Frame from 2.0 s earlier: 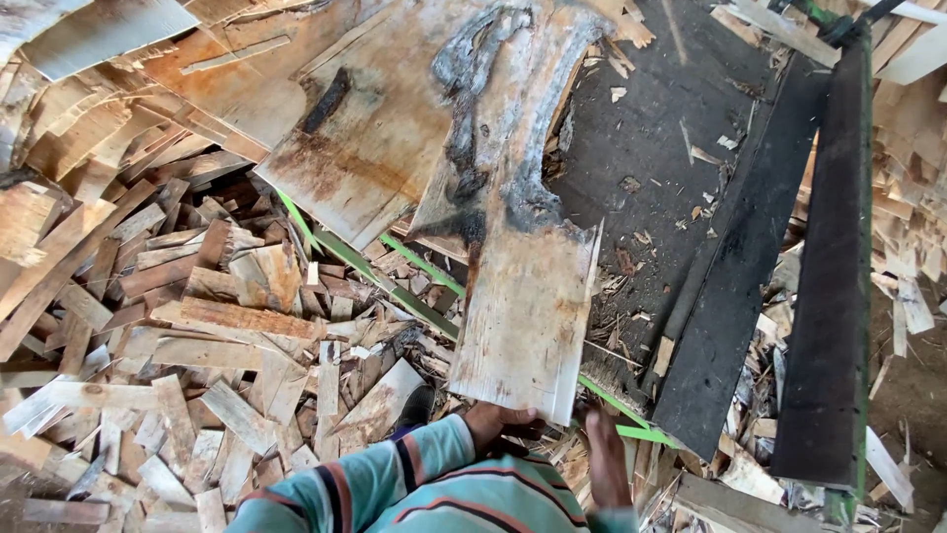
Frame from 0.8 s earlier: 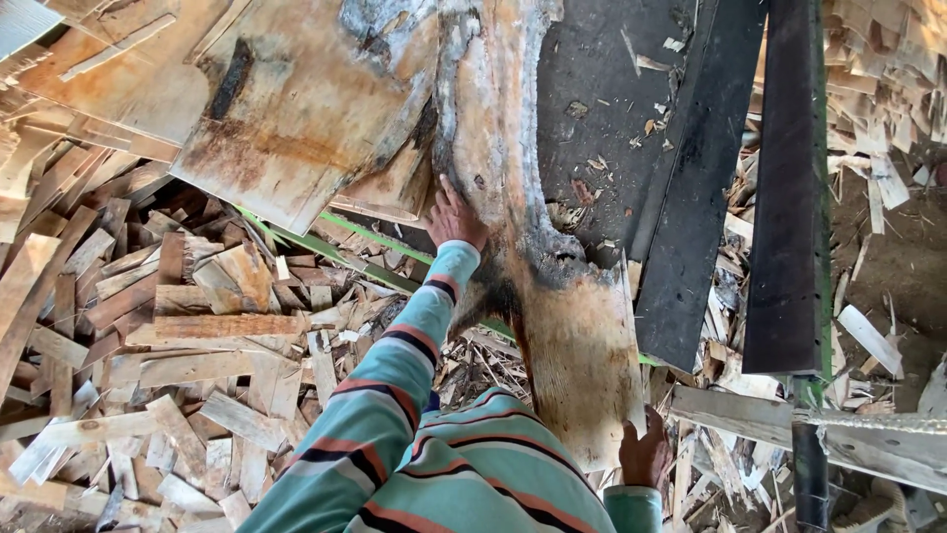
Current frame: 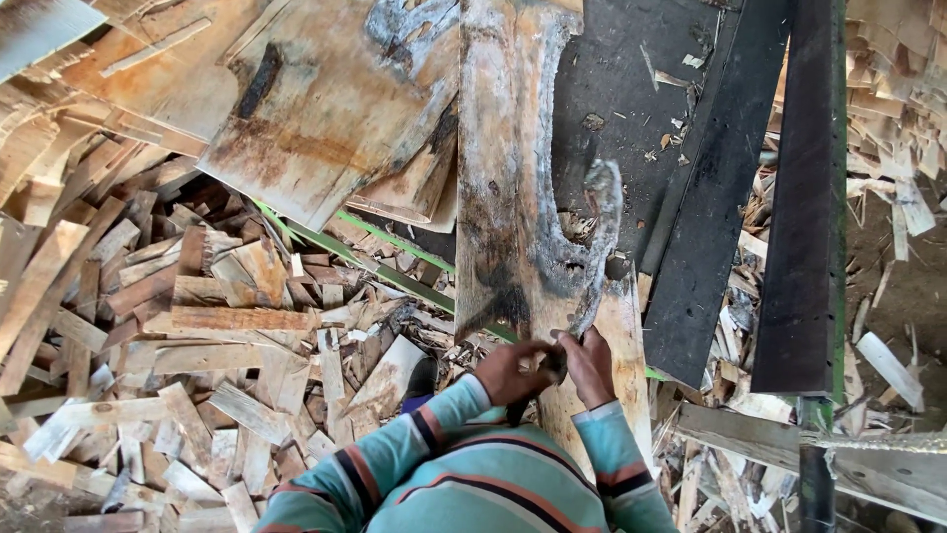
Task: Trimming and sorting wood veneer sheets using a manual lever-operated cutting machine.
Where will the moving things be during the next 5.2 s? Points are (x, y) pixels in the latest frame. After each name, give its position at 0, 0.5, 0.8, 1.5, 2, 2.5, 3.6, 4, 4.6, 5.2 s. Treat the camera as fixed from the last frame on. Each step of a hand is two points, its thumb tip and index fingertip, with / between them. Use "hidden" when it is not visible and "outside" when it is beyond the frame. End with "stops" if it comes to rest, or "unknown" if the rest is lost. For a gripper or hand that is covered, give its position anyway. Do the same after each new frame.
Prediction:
long knotty veneer sheet: (511, 207) (514, 203) (517, 198) (571, 199) (647, 208) (646, 226) (650, 222) (635, 223) (648, 215) (663, 217)
curved grey bark strip: (595, 266) (876, 331) hidden hidden hidden hidden hidden hidden hidden hidden
thin whitish bark strip: (545, 148) (545, 148) (545, 148) (545, 148) (545, 148) (545, 148) (545, 148) (814, 190) hidden hidden
left hand: (546, 371)/(542, 332) (479, 288)/(457, 279) (491, 282)/(484, 268) (540, 301)/(546, 288) (560, 248)/(567, 240) (542, 249)/(563, 262) (572, 323)/(571, 303) (558, 325)/(555, 309) (574, 314)/(578, 287) (579, 272)/(582, 253)
right hand: (563, 333)/(567, 330) (944, 351)/outside (785, 328)/(827, 321) (577, 435)/(589, 427) (651, 480)/(662, 479) (666, 480)/(675, 475) (653, 287)/(691, 278) (808, 227)/(814, 226) (873, 288)/outside (670, 457)/(698, 460)

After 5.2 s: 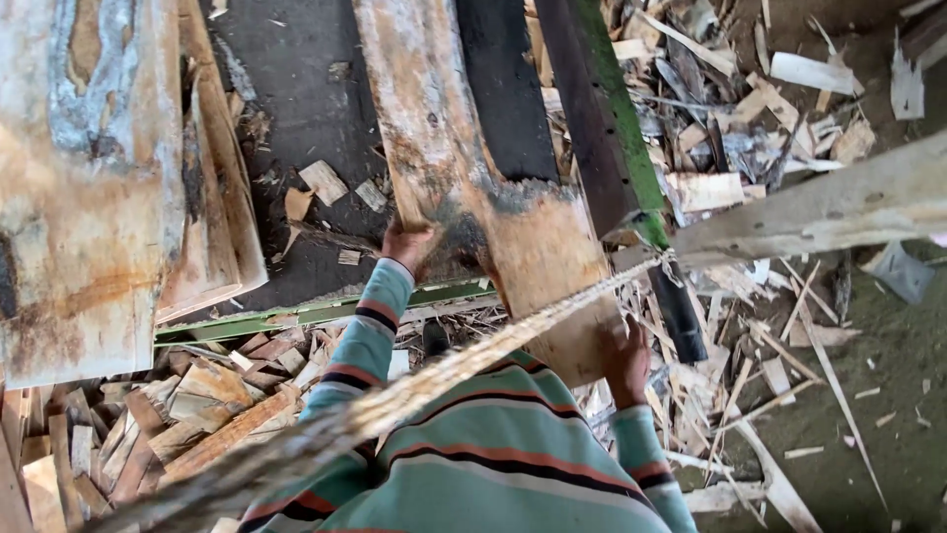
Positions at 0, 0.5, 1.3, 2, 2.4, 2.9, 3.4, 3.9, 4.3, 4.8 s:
long knotty veneer sheet: (436, 133) (435, 129) (459, 123) (393, 88) (385, 90) (400, 81) (387, 67) (383, 111) (418, 140) (463, 140)
green cutter blade lever with black handle: (607, 118) (607, 118) (597, 109) (576, 107) (596, 100) (605, 93) (583, 109) (602, 87) (587, 85) (589, 88)
left hand: (428, 228)/(421, 207) (427, 228)/(418, 211) (443, 210)/(448, 200) (455, 193)/(460, 180) (451, 198)/(451, 179) (454, 212)/(449, 193) (471, 203)/(464, 180) (423, 254)/(425, 250) (424, 300)/(426, 292) (465, 301)/(463, 293)
right hand: (602, 330)/(629, 313) (619, 324)/(635, 307) (694, 281)/(664, 284) (618, 292)/(635, 284) (639, 285)/(658, 263) (650, 270)/(669, 257) (610, 282)/(630, 270) (649, 302)/(658, 299) stops

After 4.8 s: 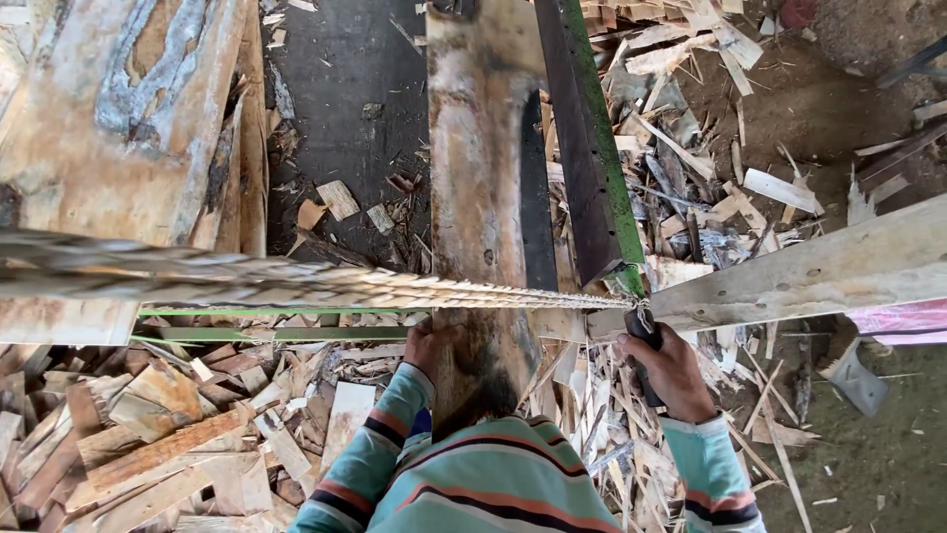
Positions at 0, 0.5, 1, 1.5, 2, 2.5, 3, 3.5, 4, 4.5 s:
long knotty veneer sheet: (476, 185) (495, 152) (501, 138) (505, 150) (487, 160) (475, 188) (470, 206) (477, 180) (433, 157) (252, 221)
green cutter blade lever with black handle: (589, 155) (581, 152) (579, 152) (568, 176) (573, 168) (588, 172) stops
left hand: (455, 329)/(454, 322) (482, 291)/(481, 291) (490, 255)/(486, 252) (473, 259)/(476, 258) (470, 261)/(465, 260) (444, 302)/(450, 302) (448, 301)/(450, 293) (451, 284)/(456, 276) (410, 287)/(415, 283) (416, 264)/(417, 263)
right hand: (624, 339)/(628, 341) (612, 345)/(620, 333) (609, 341)/(621, 334) (575, 359)/(592, 354) (612, 358)/(610, 350) (565, 339)/(557, 331) (561, 333)/(557, 333) (529, 386)/(521, 367) (510, 378)/(501, 372) (624, 361)/(606, 350)

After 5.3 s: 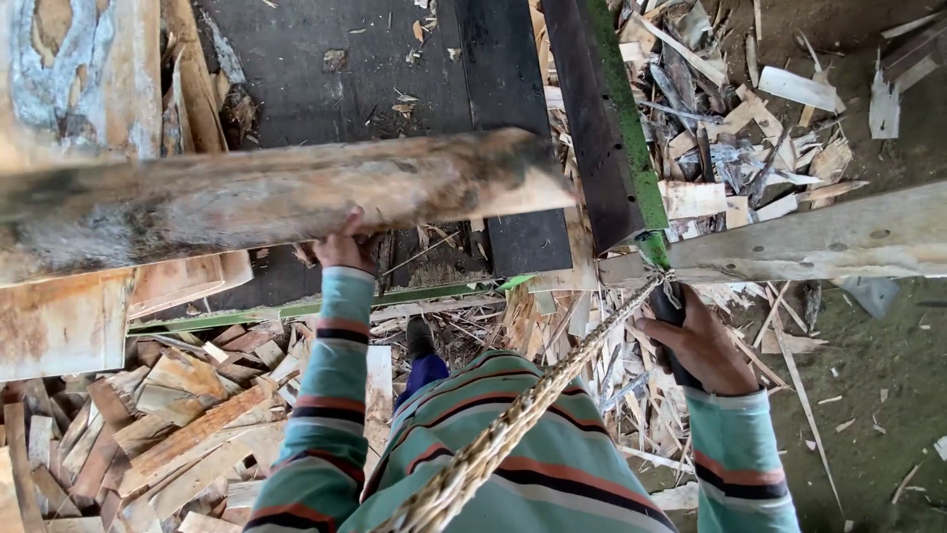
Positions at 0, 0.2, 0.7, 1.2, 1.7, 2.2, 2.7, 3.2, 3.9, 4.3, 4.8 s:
long knotty veneer sheet: (252, 200) (261, 195) (278, 192) (279, 191) (244, 187) (402, 130) (365, 203) (288, 203) (285, 198) (199, 63) (514, 95)
green cutter blade lever with black handle: (607, 126) (608, 122) (612, 127) (578, 133) (642, 116) (597, 105) (611, 104) (590, 93) (604, 85) (619, 94) (619, 102)
left hand: (355, 209)/(353, 207) (378, 210)/(362, 210) (392, 207)/(390, 209) (399, 217)/(385, 222) (390, 214)/(391, 214) (361, 213)/(355, 207) (302, 223)/(292, 203) (322, 259)/(338, 253) (285, 218)/(284, 209) (148, 124)/(145, 107) (451, 246)/(426, 227)
right hand: (637, 321)/(651, 303) (637, 317)/(647, 300) (642, 325)/(654, 307) (592, 324)/(607, 313) (662, 312)/(682, 302) (637, 321)/(649, 315) (641, 315)/(654, 310) (641, 313)/(650, 313) (642, 309)/(651, 303) (636, 318)/(652, 314) (637, 313)/(649, 317)

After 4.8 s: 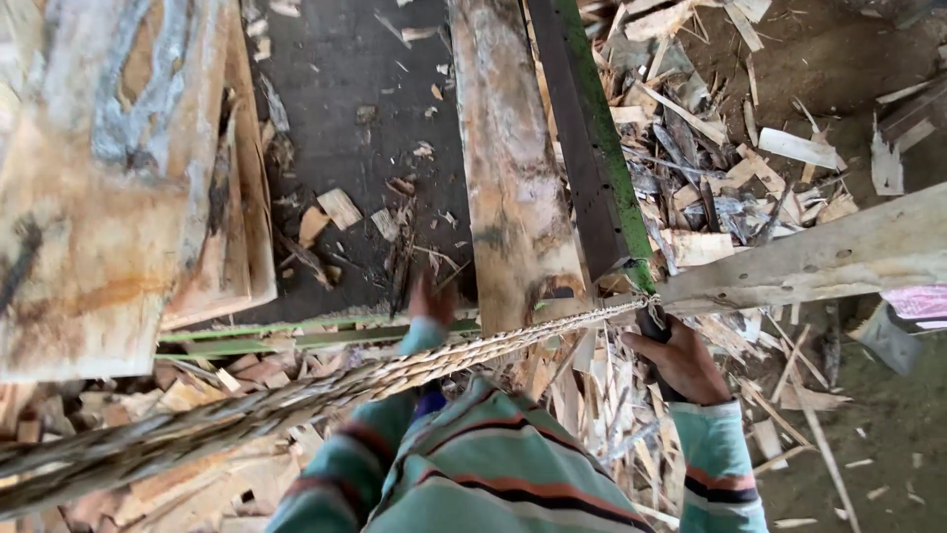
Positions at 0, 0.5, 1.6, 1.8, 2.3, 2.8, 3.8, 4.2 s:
long knotty veneer sheet: (511, 148) (498, 141) (486, 144) (490, 145) (494, 134) (496, 136) outside hidden
green cutter blade lever with black handle: (595, 148) (578, 144) (554, 167) (567, 173) (588, 166) (596, 158) (577, 161) (577, 161)
left hand: (453, 282)/(430, 265) (488, 324)/(488, 315) (481, 308)/(479, 304) (479, 285)/(470, 285) (473, 278)/(477, 275) (456, 301)/(470, 296) outside (346, 298)/(364, 302)
right hand: (625, 339)/(637, 344) (615, 340)/(632, 327) (573, 363)/(592, 350) (597, 353)/(608, 340) (614, 337)/(631, 329) (633, 338)/(648, 324) unknown

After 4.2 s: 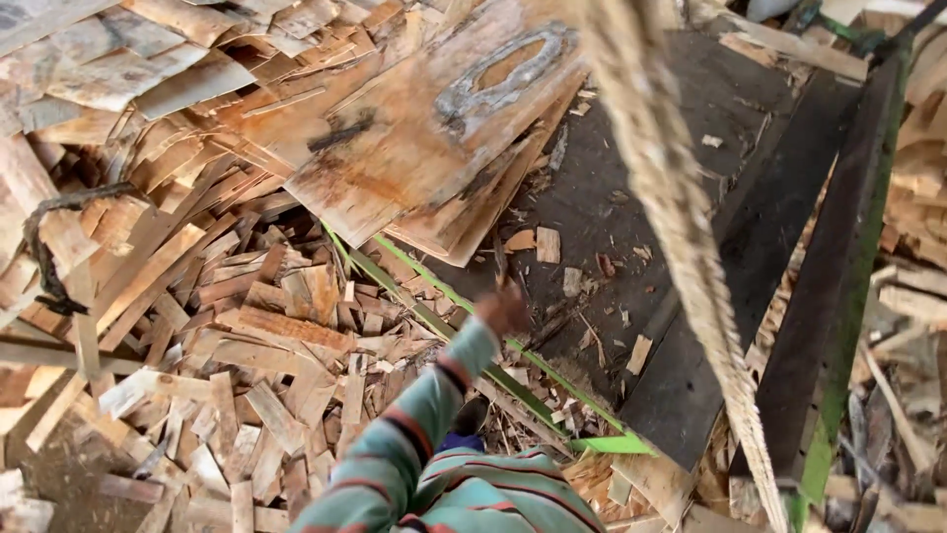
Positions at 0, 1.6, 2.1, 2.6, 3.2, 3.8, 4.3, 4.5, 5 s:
green cutter blade lever with black handle: (836, 303) (836, 303) (836, 303) (836, 303) (836, 303) (823, 299) (825, 312) (815, 317) (832, 306)
short pale veneer offcut: hidden hidden hidden (788, 414) (826, 325) (574, 309) (628, 309) stops

